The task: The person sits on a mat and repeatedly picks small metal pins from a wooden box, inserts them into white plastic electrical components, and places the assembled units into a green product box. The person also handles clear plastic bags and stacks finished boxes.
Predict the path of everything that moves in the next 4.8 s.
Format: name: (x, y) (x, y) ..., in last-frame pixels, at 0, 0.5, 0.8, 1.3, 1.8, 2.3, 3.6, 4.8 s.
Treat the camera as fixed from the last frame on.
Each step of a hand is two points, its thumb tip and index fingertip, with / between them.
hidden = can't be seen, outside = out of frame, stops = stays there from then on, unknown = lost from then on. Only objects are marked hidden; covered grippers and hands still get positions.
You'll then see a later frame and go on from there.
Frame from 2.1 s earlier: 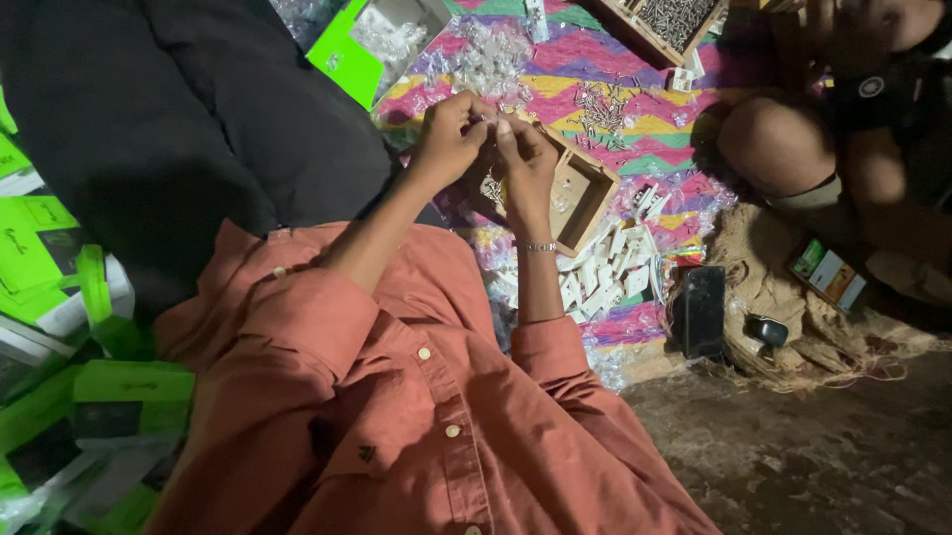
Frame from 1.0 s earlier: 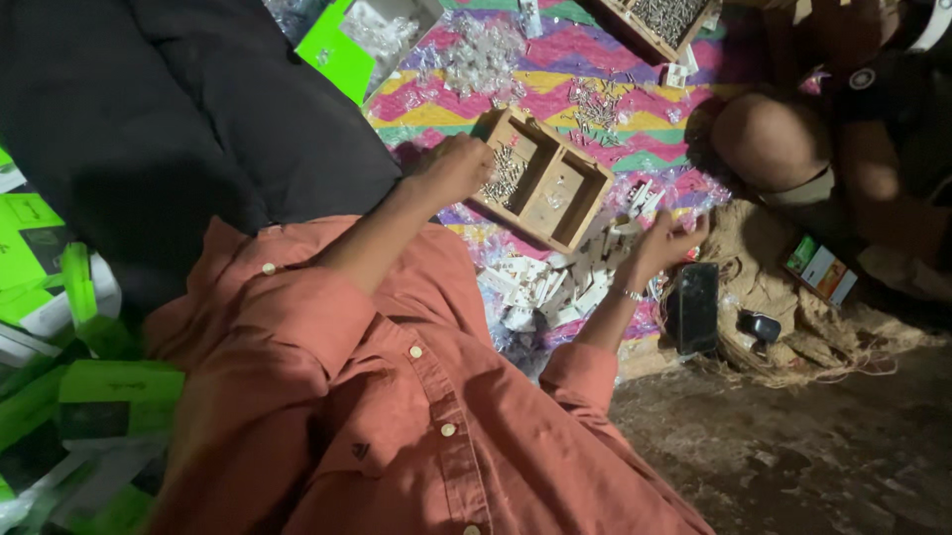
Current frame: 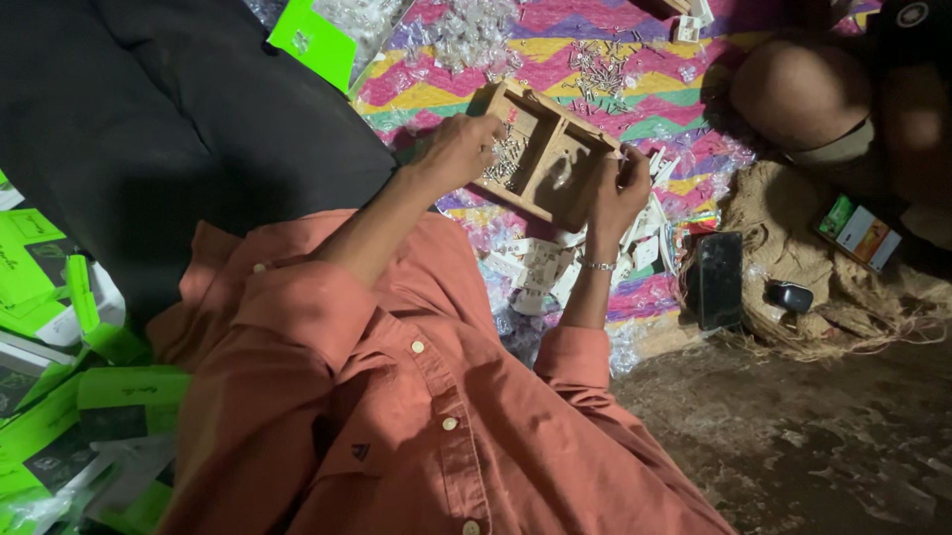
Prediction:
small clear plastic bag: hidden hidden hidden hidden (478, 82) (491, 94) (488, 95) (477, 112)
left hand: (491, 157)/(497, 139) (486, 144)/(503, 137) (477, 148)/(486, 147) (463, 135)/(450, 131) (485, 100)/(479, 73) (490, 94)/(489, 95) (481, 109)/(475, 104) (479, 95)/(477, 100)
right hand: (613, 156)/(623, 148) (669, 170)/(658, 165) (676, 179)/(693, 178) (495, 70)/(510, 56) (480, 75)/(478, 83) (503, 89)/(504, 91) (488, 104)/(494, 87) (480, 128)/(478, 136)

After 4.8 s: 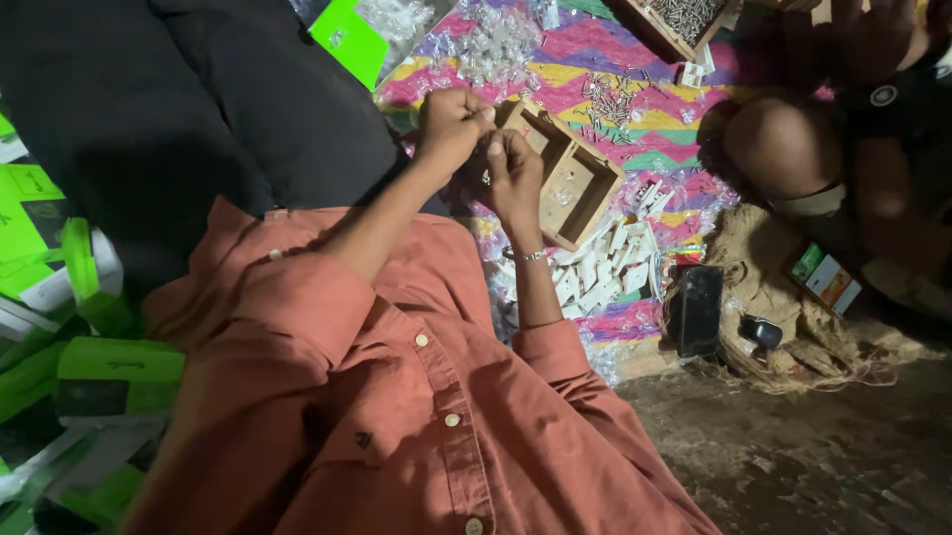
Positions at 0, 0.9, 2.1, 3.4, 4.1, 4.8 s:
left hand: (492, 111)/(490, 115) (494, 160)/(511, 152) (470, 128)/(448, 126) (496, 97)/(493, 98) (492, 102)/(494, 97) (486, 113)/(498, 110)
right hand: (492, 142)/(488, 149) (432, 218)/(428, 215) (512, 250)/(517, 229) (491, 98)/(505, 87) (499, 124)/(500, 100) (498, 123)/(487, 118)

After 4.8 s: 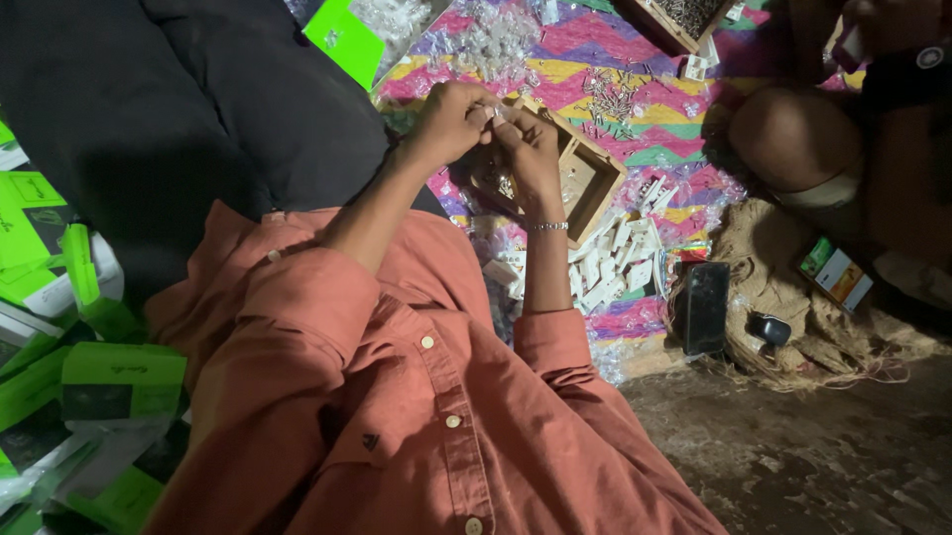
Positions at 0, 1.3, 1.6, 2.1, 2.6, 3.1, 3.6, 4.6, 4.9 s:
small clear plastic bag: (495, 113) (491, 94) (500, 87) (518, 117) (496, 94) (500, 94) (505, 114) (418, 49) hidden
left hand: (486, 111)/(498, 107) (493, 83)/(471, 102) (493, 89)/(484, 98) (514, 141)/(498, 143) (494, 103)/(494, 112) (496, 95)/(487, 104) (501, 105)/(507, 119) (432, 55)/(439, 70) (499, 115)/(505, 113)
right hand: (498, 120)/(487, 116) (497, 91)/(491, 87) (502, 84)/(507, 83) (608, 21)/(603, 33) (507, 95)/(504, 92) (510, 84)/(508, 88) (563, 35)/(561, 31) (440, 167)/(436, 161) (440, 186)/(447, 178)

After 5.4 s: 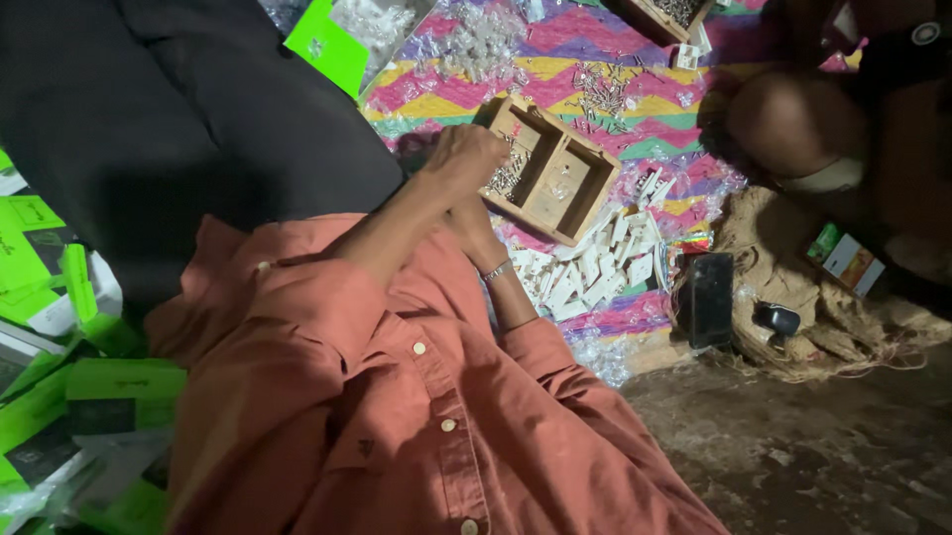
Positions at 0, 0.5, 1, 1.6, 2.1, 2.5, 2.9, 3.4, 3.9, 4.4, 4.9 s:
small clear plastic bag: hidden hidden (432, 68) (473, 72) (478, 86) (475, 86) (477, 93) (462, 77) (473, 104) (468, 76) hidden
left hand: (496, 155)/(498, 158) (433, 137)/(435, 130) (413, 58)/(414, 62) (466, 77)/(470, 60) (473, 88)/(471, 92) (471, 80)/(469, 97) (486, 99)/(484, 90) (464, 78)/(462, 78) (476, 101)/(477, 93) (459, 83)/(461, 76) (450, 96)/(461, 91)
right hand: (420, 201)/(429, 164) (446, 220)/(448, 211) (441, 78)/(440, 54) (467, 74)/(471, 67) (496, 66)/(482, 101) (486, 80)/(482, 91) (489, 83)/(489, 89) (477, 119)/(480, 79) (474, 109)/(467, 118) (466, 74)/(460, 62) (496, 13)/outside

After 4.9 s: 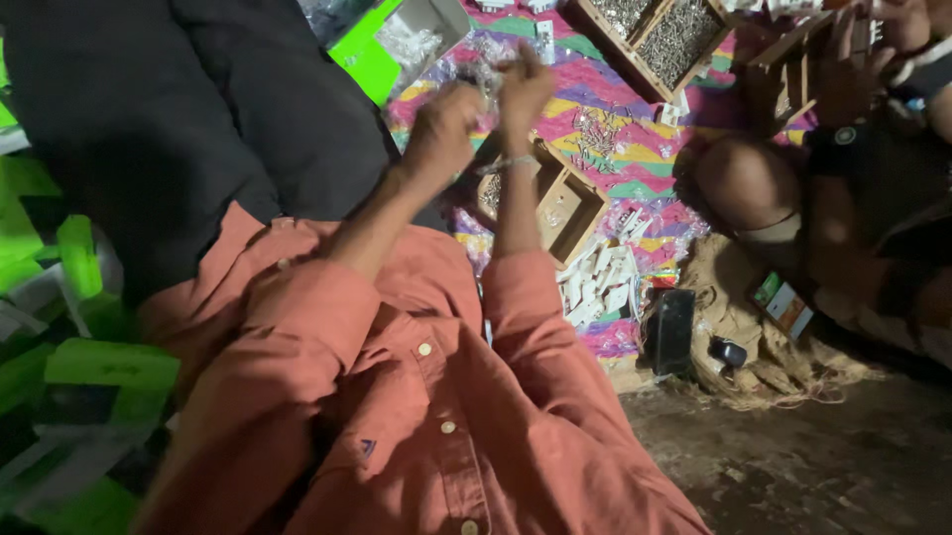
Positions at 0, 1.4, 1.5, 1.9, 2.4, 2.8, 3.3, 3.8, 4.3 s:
small clear plastic bag: hidden hidden hidden hidden hidden hidden hidden (464, 110) (488, 114)
left hand: (462, 119)/(473, 116) (480, 141)/(481, 126) (486, 145)/(482, 138) (482, 166)/(496, 160) (483, 171)/(500, 167) (432, 150)/(421, 128) (446, 152)/(443, 91) (456, 119)/(472, 100) (479, 131)/(494, 95)
right hand: (512, 51)/(520, 17) (551, 70)/(557, 59) (566, 79)/(584, 50) (602, 135)/(612, 121) (595, 139)/(594, 140) (594, 140)/(594, 141) (595, 139)/(594, 139) (601, 139)/(600, 139) (497, 125)/(497, 121)

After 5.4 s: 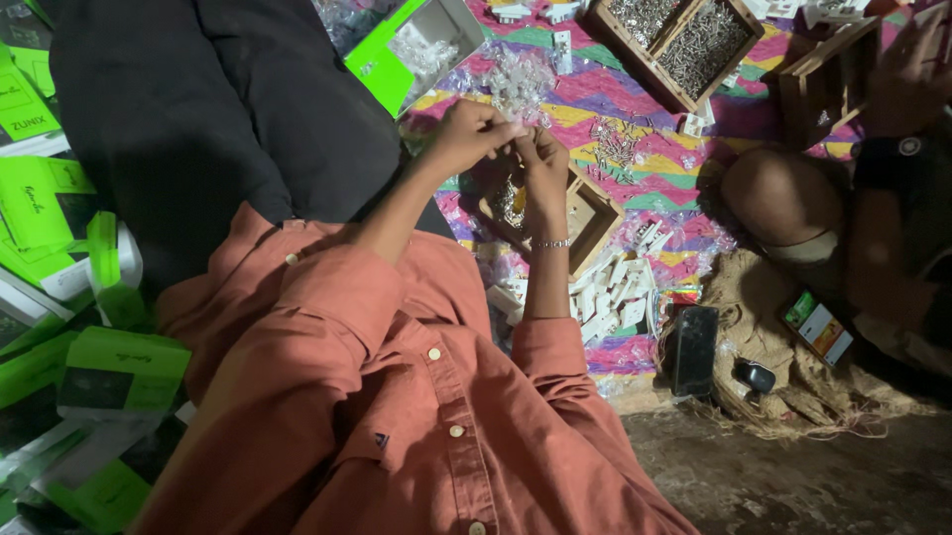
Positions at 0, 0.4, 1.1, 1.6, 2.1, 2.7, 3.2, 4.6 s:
small clear plastic bag: (521, 129) (502, 122) (504, 132) (507, 141) (504, 147) (504, 135) (505, 124) (483, 130)
left hand: (514, 130)/(506, 140) (497, 115)/(497, 113) (503, 132)/(513, 123) (500, 137)/(509, 115) (484, 155)/(491, 152) (483, 187)/(485, 189) (496, 129)/(488, 138) (498, 135)/(496, 128)
right hand: (521, 132)/(516, 149) (532, 138)/(512, 136) (511, 144)/(502, 123) (509, 147)/(503, 156) (506, 154)/(502, 158) (547, 86)/(542, 79) (508, 117)/(507, 135) (685, 170)/(670, 175)

